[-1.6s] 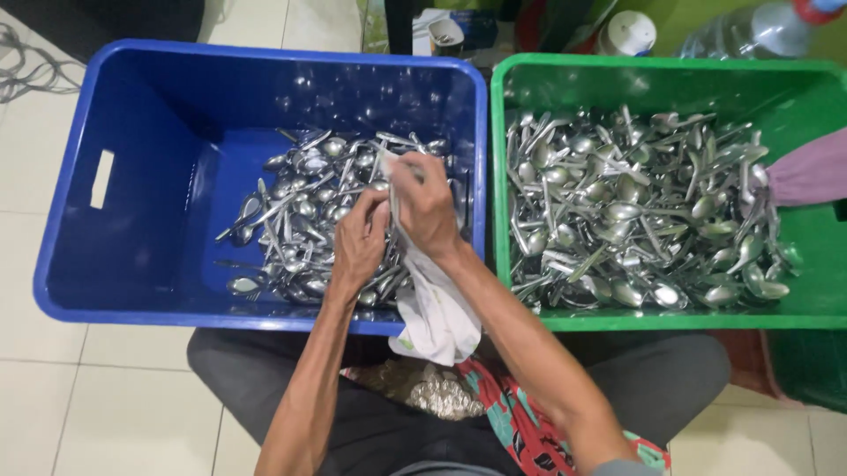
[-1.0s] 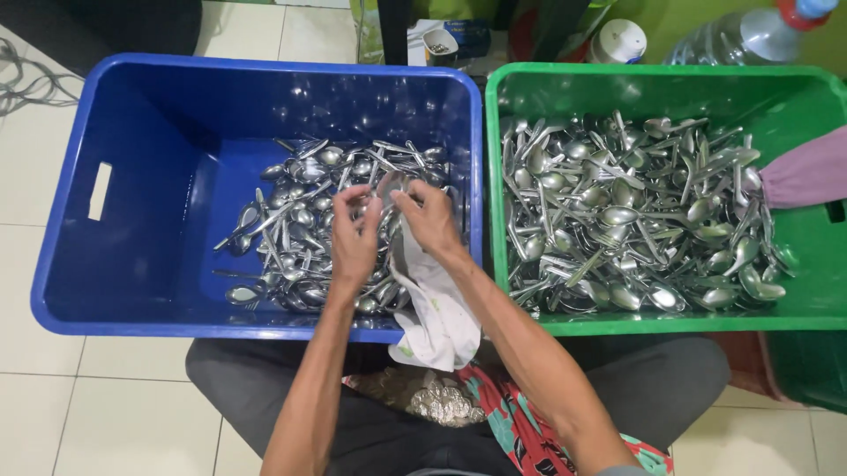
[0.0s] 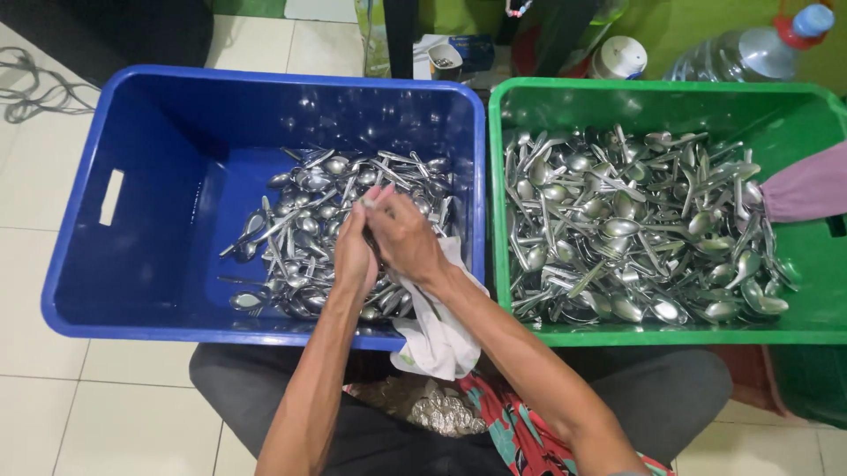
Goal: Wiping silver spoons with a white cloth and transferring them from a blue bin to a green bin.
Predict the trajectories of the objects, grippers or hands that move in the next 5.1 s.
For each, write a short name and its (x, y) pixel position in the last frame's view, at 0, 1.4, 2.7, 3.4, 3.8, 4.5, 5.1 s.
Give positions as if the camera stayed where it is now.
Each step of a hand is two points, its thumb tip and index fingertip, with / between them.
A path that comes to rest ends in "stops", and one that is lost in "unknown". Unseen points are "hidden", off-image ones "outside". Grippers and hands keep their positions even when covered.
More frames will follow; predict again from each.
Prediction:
white cloth: (438, 324) (433, 311) (434, 330) (431, 312) (428, 329) (430, 336) (426, 336)
silver spoon: (369, 205) (342, 228) (346, 217) (370, 204) (333, 225) (356, 226) (282, 191)
left hand: (357, 204)/(375, 187) (313, 204)/(338, 199) (293, 198)/(318, 200) (374, 209)/(362, 178) (314, 206)/(321, 188) (333, 201)/(348, 192) (260, 175)/(269, 160)
right hand: (372, 219)/(373, 221) (392, 205)/(382, 213) (373, 245)/(388, 252) (392, 208)/(380, 220) (370, 255)/(370, 258) (375, 262)/(380, 268) (360, 282)/(377, 276)

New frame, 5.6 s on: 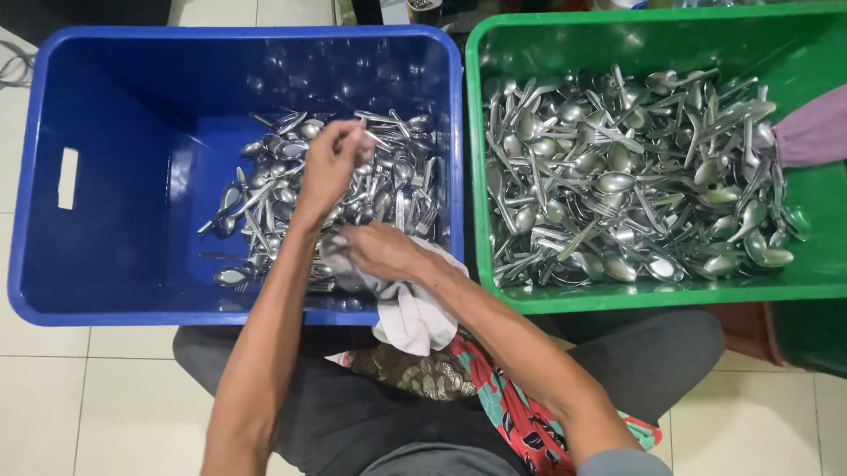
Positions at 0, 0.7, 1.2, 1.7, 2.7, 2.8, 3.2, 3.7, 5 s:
white cloth: (412, 304) (407, 311) (409, 309) (404, 260) (399, 281) (399, 277) (411, 276) (412, 278) (408, 264)
silver spoon: hidden hidden hidden (304, 178) (314, 167) (313, 167) (355, 124) (323, 150) (348, 151)
left hand: (361, 134)/(367, 129) (389, 166)/(380, 164) (348, 129)/(349, 125) (268, 137)/(274, 145) (289, 136)/(291, 144) (284, 134)/(287, 141) (380, 204)/(379, 199) (343, 162)/(360, 172) (335, 183)/(359, 188)
right hand: (352, 255)/(354, 251) (361, 277)/(367, 266) (350, 260)/(355, 250) (371, 158)/(375, 166) (345, 198)/(352, 206) (346, 198)/(355, 205) (379, 165)/(381, 174) (353, 186)/(360, 193) (377, 131)/(376, 131)

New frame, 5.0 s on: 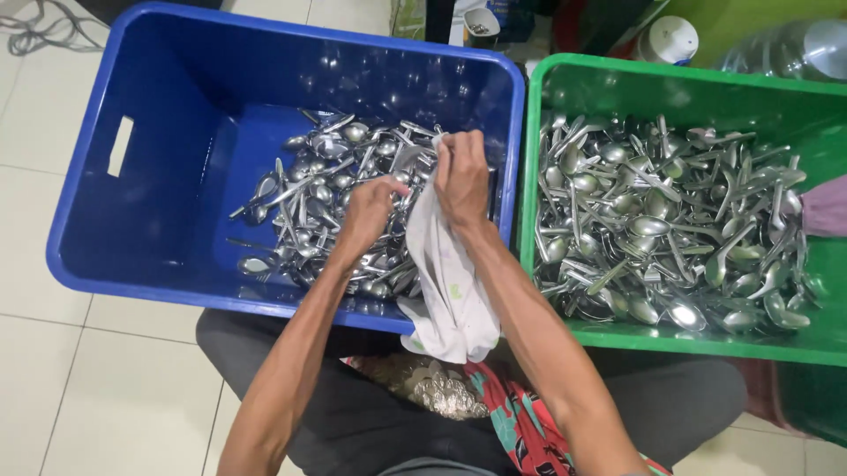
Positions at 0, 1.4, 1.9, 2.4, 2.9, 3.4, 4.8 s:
white cloth: (447, 278) (448, 283) (441, 279) (444, 269) (447, 285) (444, 295) (433, 291)
silver spoon: (409, 161) (427, 167) (402, 158) (408, 160) (407, 168) (368, 186) (377, 184)
left hand: (391, 190)/(412, 197) (414, 188)/(422, 191) (399, 183)/(406, 187) (415, 184)/(419, 197) (408, 173)/(403, 180) (341, 153)/(360, 147) (366, 159)/(379, 146)
right hand: (439, 146)/(437, 147) (416, 168)/(425, 170) (419, 164)/(418, 146) (461, 156)/(449, 155) (409, 180)/(415, 193) (377, 213)/(387, 234) (387, 218)/(389, 221)

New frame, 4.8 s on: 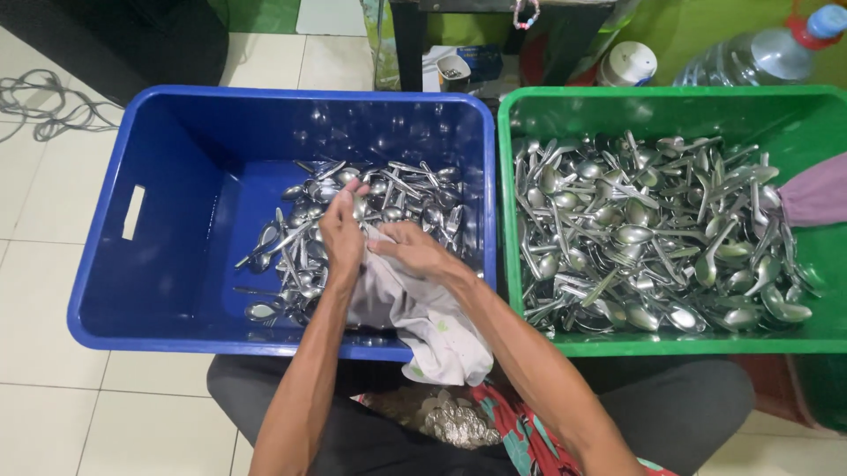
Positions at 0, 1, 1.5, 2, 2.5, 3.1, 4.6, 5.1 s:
white cloth: (426, 315) (442, 314) (440, 310) (441, 317) (435, 319) (449, 313) (449, 367) (472, 339)
silver spoon: (363, 218) (398, 205) (401, 218) (403, 247) (321, 183) hidden hidden hidden
left hand: (350, 196)/(361, 183) (388, 229)/(397, 215) (398, 231)/(406, 209) (387, 212)/(396, 209) (303, 188)/(307, 179) (392, 292)/(407, 286) (416, 405)/(432, 380) (451, 342)/(456, 329)
right hand: (375, 249)/(378, 251) (417, 196)/(418, 192) (418, 193)/(419, 192) (396, 224)/(398, 229) (386, 266)/(389, 246) (446, 264)/(429, 231) (492, 384)/(479, 390) (474, 387)/(463, 358)

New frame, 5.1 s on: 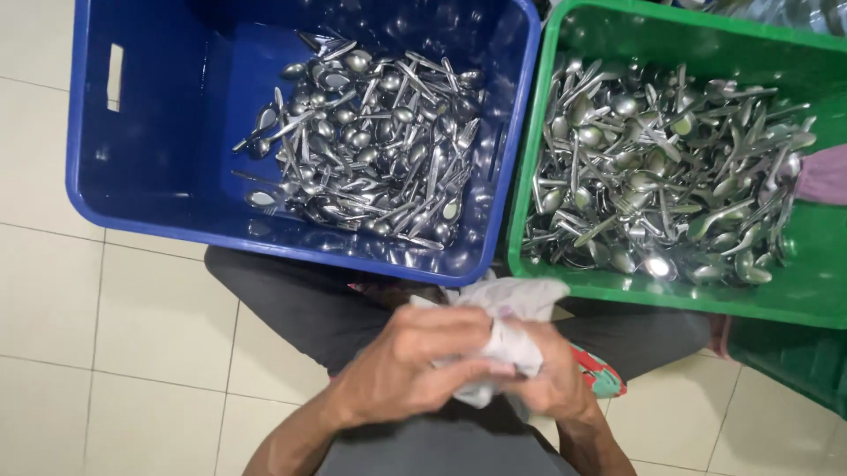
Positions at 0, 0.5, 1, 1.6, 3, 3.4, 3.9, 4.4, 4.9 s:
white cloth: (503, 337) (497, 263) (496, 275) (500, 212) (495, 211) (496, 211) (499, 214) (490, 207) (479, 207)
silver spoon: hidden hidden hidden (385, 181) (384, 182) (377, 180) (373, 159) (376, 185) (392, 163)
left hand: (489, 360)/(497, 347) (409, 175)/(405, 173) (409, 179)/(402, 178) (362, 199)/(375, 200) (368, 195)/(377, 211) (366, 195)/(377, 210) (365, 193)/(376, 195) (371, 194)/(381, 204) (383, 194)/(395, 209)
right hand: (491, 369)/(485, 338) (485, 245)/(495, 223) (489, 244)/(481, 229) (420, 143)/(417, 121) (391, 161)/(388, 152) (389, 164)/(383, 148) (411, 150)/(412, 140) (387, 169)/(390, 173) (384, 167)/(386, 155)

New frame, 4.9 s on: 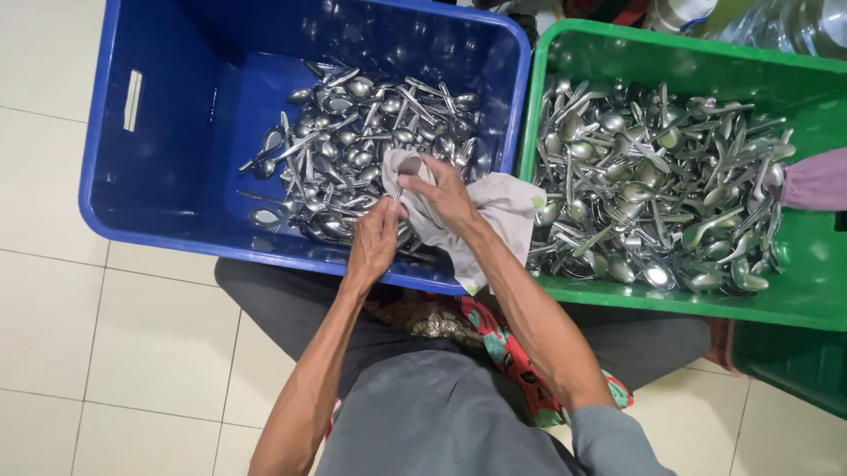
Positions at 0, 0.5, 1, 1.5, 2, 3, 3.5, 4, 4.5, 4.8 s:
silver spoon: (404, 178) (393, 162) (403, 169) (362, 203) (406, 180) (398, 197) (380, 183) (404, 195) (402, 190) (417, 188)
left hand: (396, 207)/(406, 221) (392, 206)/(401, 231) (398, 199)/(390, 197) (326, 175)/(327, 158) (395, 175)/(414, 173) (384, 174)/(407, 180) (369, 172)/(384, 170) (399, 197)/(414, 202) (397, 202)/(409, 201) (410, 206)/(417, 198)
right hand: (397, 182)/(399, 171) (410, 165)/(406, 187) (401, 187)/(399, 196) (395, 225)/(396, 234) (403, 198)/(399, 195) (399, 220)/(396, 207) (403, 223)/(398, 206) (406, 179)/(411, 180) (410, 170)/(407, 168) (412, 177)/(419, 164)

